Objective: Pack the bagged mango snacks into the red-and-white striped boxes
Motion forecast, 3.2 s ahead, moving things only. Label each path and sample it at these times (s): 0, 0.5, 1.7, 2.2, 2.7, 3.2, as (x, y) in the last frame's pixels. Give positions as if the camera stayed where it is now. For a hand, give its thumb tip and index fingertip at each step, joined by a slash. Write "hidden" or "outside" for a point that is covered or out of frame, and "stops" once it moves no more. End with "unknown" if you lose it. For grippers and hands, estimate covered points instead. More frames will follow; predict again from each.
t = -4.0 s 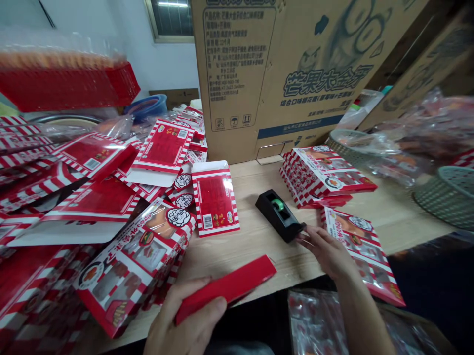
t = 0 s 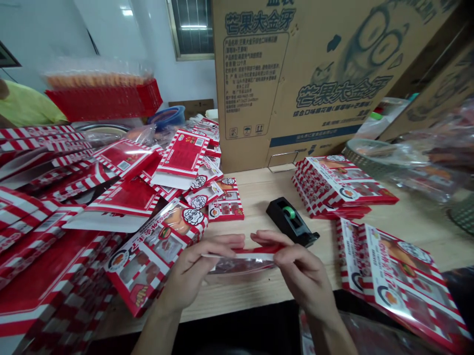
red-and-white striped box: (243, 261) (245, 267) (239, 274) (248, 268) (247, 267) (248, 263)
left hand: (218, 255)/(228, 253) (221, 278)/(232, 268) (219, 281)/(228, 276) (229, 272)/(244, 273) (226, 269)/(234, 273) (228, 267)/(237, 268)
right hand: (279, 255)/(274, 259) (262, 271)/(261, 258) (263, 309)/(250, 287) (271, 283)/(263, 282) (314, 224)/(309, 228) (312, 234)/(309, 242)

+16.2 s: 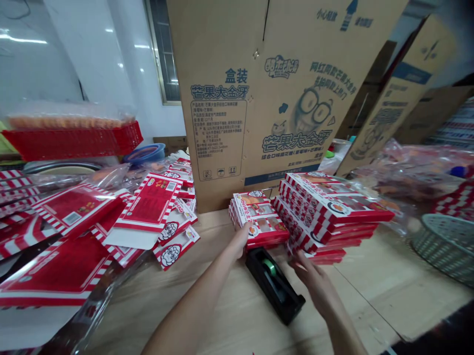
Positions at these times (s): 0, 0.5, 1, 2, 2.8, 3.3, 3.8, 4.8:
red-and-white striped box: (147, 208) (147, 208) (147, 208) (195, 342) hidden hidden hidden hidden
clear bag of mango snacks: hidden hidden hidden hidden (110, 308) (92, 288) (104, 290) (214, 333)
left hand: (256, 220)/(258, 221) (262, 218)/(260, 216) (185, 252)/(179, 242) outside (99, 347)/(119, 318) (12, 351)/(41, 321) (31, 354)/(46, 338) outside/(148, 324)

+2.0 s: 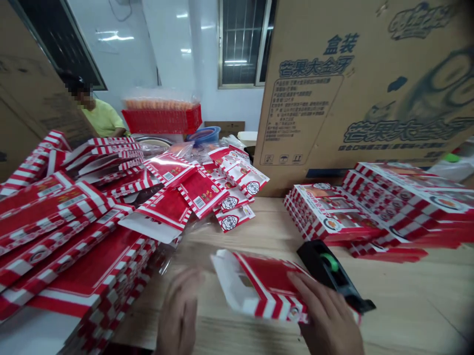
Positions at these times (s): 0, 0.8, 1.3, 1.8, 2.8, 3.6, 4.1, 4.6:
red-and-white striped box: (267, 286) hidden hidden outside outside (252, 342) (259, 354) outside
clear bag of mango snacks: hidden (195, 241) (198, 221) (208, 224) (290, 285) (284, 249) (289, 255) (283, 264)
left hand: (195, 297)/(206, 277) (193, 261)/(200, 250) (170, 238)/(171, 230) (179, 244)/(179, 239) (228, 279)/(229, 259) (230, 280)/(230, 279) (233, 278)/(230, 285) (243, 291)/(233, 304)

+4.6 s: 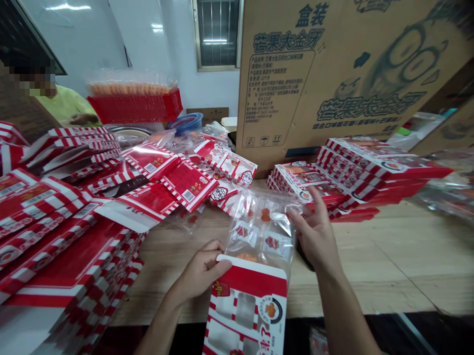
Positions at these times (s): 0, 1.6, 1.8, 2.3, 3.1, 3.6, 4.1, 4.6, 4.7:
red-and-white striped box: (248, 309) (230, 249) stops
red-and-white striped box: (189, 183) (244, 250) (236, 277) (232, 298) (232, 298) (232, 298) (232, 298) (250, 311) (249, 312)
red-and-white striped box: (139, 205) (139, 205) (139, 205) (164, 226) (189, 246) (199, 255) (177, 202) (181, 219) (181, 219)
red-and-white striped box: (150, 160) (150, 160) (150, 160) (168, 155) (183, 173) stops
clear bag of mango snacks: hidden (187, 218) (187, 218) (170, 203) (297, 220) (316, 219) (336, 220) (315, 208) (282, 214)
right hand: (289, 210)/(292, 192) (261, 249)/(251, 244) (254, 274)/(252, 250) (261, 268)/(255, 254) (301, 230)/(297, 227) (305, 229)/(306, 225) (309, 232)/(312, 227) (292, 222)/(291, 215) (282, 230)/(277, 223)

